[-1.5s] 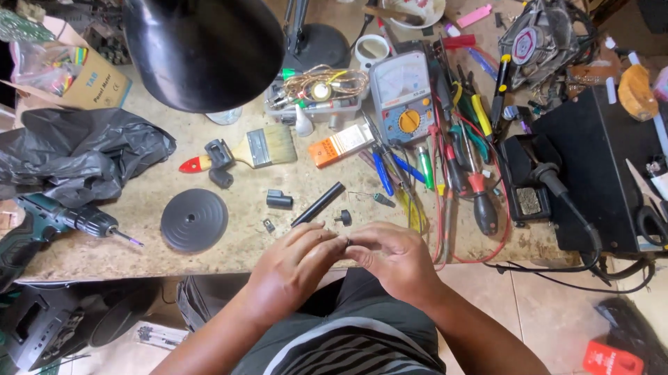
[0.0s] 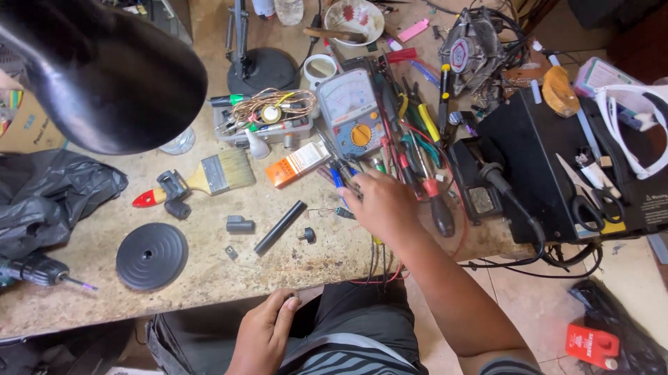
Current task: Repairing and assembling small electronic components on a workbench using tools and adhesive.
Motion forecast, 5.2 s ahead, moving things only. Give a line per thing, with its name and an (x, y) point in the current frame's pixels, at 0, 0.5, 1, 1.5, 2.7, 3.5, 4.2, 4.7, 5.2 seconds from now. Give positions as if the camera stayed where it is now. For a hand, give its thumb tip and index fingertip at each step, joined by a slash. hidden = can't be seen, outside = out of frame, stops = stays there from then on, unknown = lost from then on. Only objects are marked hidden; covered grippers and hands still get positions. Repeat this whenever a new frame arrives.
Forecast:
black plastic tube: (289, 298) (288, 279) (271, 280) (274, 277) hidden (276, 285) hidden hidden hidden
blue-handled flush cutters: (342, 175) (383, 141) (320, 276) (314, 270) (372, 196) (384, 171) stops
left hand: (293, 300)/(297, 305) (291, 282)/(303, 273) (280, 279)/(288, 267) (283, 277)/(286, 284) (270, 273)/(284, 282) (275, 281)/(292, 276) (293, 293)/(292, 290) (276, 283)/(282, 280) (277, 282)/(283, 278)
right hand: (347, 186)/(356, 180) (393, 148)/(388, 158) (327, 304)/(333, 298) (311, 304)/(322, 290) (361, 217)/(374, 217) (444, 148)/(442, 144) (360, 231)/(366, 215) (386, 212)/(388, 204) (397, 193)/(401, 185)

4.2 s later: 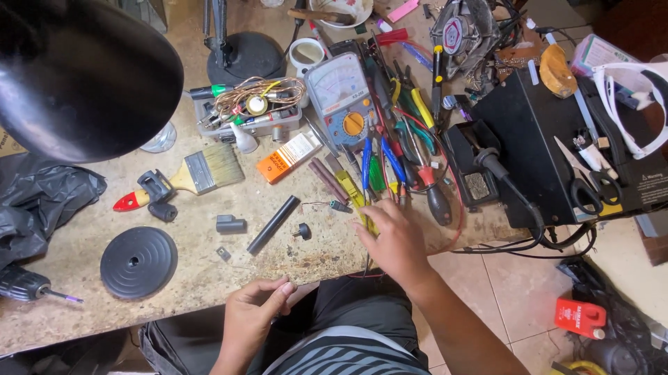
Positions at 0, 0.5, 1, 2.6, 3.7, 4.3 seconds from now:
utility knife with yellow end cap: hidden hidden hidden (388, 200) (269, 300) (274, 293)
left hand: (291, 289)/(290, 286) (273, 279)/(278, 276) (274, 279)/(280, 273) (257, 301)/(279, 296) (271, 296)/(282, 300) (271, 290)/(284, 307)
right hand: (357, 222)/(362, 206) (383, 201)/(385, 193) (393, 181)/(396, 172) (410, 201)/(407, 196) (269, 305)/(261, 290) (277, 304)/(268, 285)

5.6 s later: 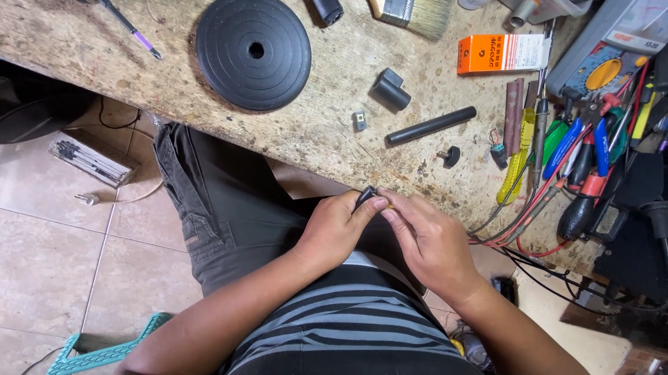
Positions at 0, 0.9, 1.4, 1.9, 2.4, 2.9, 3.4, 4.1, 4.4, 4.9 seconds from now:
black plastic tube: (364, 197) (363, 198) (369, 217) (387, 236) (381, 226) (369, 208) (355, 204) (360, 201) (366, 206) (360, 203)
utility knife with yellow end cap: (388, 204) (399, 217) (405, 225) (427, 243) (570, 164) (549, 175) stops
left hand: (382, 196)/(367, 220) (385, 194)/(364, 220) (373, 224)/(377, 217) (392, 253)/(391, 242) (385, 233)/(391, 230) (376, 215)/(374, 222) (362, 211)/(364, 215) (368, 205)/(368, 211) (375, 210)/(373, 214) (366, 210)/(369, 213)
right hand: (386, 211)/(378, 193) (386, 206)/(376, 188) (373, 224)/(375, 197) (381, 250)/(387, 233) (566, 172)/(606, 147) (610, 121)/(603, 135) (621, 114)/(612, 122) outside outside outside

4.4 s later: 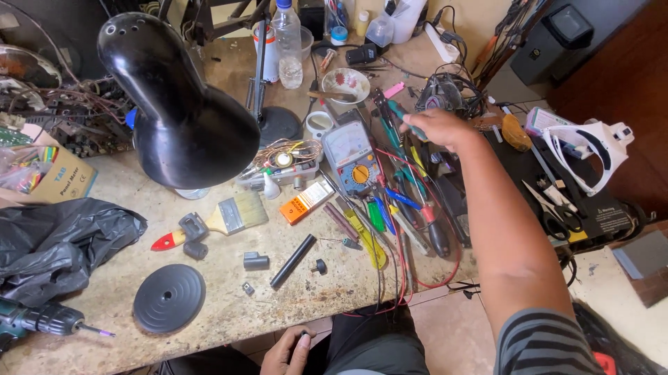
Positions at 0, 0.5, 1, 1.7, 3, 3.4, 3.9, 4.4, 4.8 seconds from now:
black plastic tube: (302, 335) (294, 336) (304, 336) (297, 337) (303, 317) (285, 317) (283, 328) stops
yellow-handled wire stripper: (411, 156) (411, 156) (411, 156) (411, 156) (393, 242) (341, 310) (336, 324) (336, 326) (335, 329)
dark green-handled pliers: (397, 118) (395, 101) (395, 113) stops
left hand: (307, 334)/(314, 338) (298, 339)/(308, 340) (307, 338)/(315, 337) (302, 339)/(311, 341) (307, 318)/(318, 317) (293, 321)/(293, 301) (289, 334)/(290, 316) stops
right hand: (403, 114)/(400, 132) (410, 98)/(414, 103) (400, 176)/(418, 183) (399, 177)/(406, 180) (406, 250)/(402, 257) (357, 329)/(326, 283) (352, 341)/(319, 297) (349, 345)/(320, 299) (351, 347)/(319, 302)

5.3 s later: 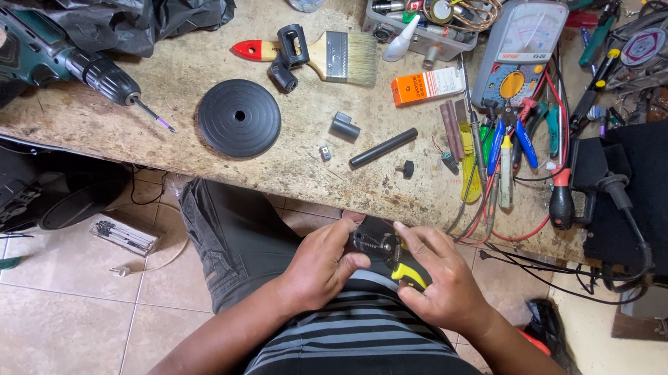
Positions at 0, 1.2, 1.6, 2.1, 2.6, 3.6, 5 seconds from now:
black plastic tube: (355, 240) (344, 258) (348, 267) (343, 276) (342, 291) (348, 276) (345, 282)
yellow-handled wire stripper: (396, 257) (385, 274) (389, 281) (384, 290) (384, 299) (387, 291) (389, 289)
left hand: (365, 254)/(359, 237) (350, 271)/(345, 271) (354, 279)/(346, 276) (350, 289)/(341, 279) (350, 306)/(332, 294) (349, 289)/(361, 273) (361, 311)/(340, 289)
right hand: (403, 282)/(397, 227) (398, 291)/(382, 239) (399, 296)/(385, 245) (386, 306)/(383, 254) (383, 310)/(378, 264) (387, 304)/(385, 254) (389, 310)/(386, 255)

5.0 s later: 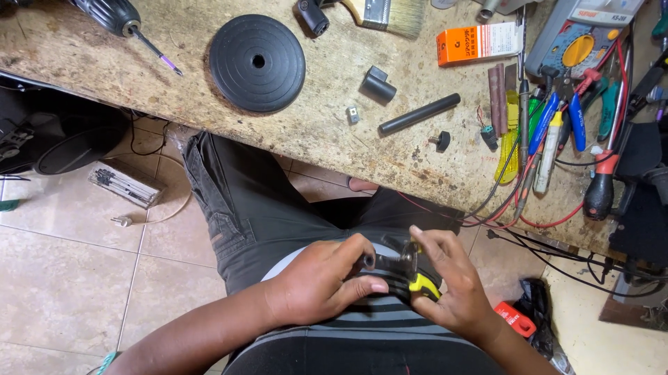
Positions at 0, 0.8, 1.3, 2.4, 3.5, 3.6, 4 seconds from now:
black plastic tube: (366, 260) (496, 14) hidden (595, 114) (620, 106) (609, 123) (454, 226)
yellow-handled wire stripper: (411, 271) (541, 119) (575, 142) stops
left hand: (383, 293)/(360, 267) outside/(481, 28) outside/(526, 5) (625, 89)/(631, 101) (627, 105)/(594, 80) (628, 126)/(594, 64) (449, 234)/(454, 225)
right hand: (408, 291)/(411, 235) (515, 121)/(562, 85) (521, 19)/outside (602, 94)/(618, 96) (613, 170)/(641, 162) (605, 187)/(629, 179) (483, 234)/(485, 217)

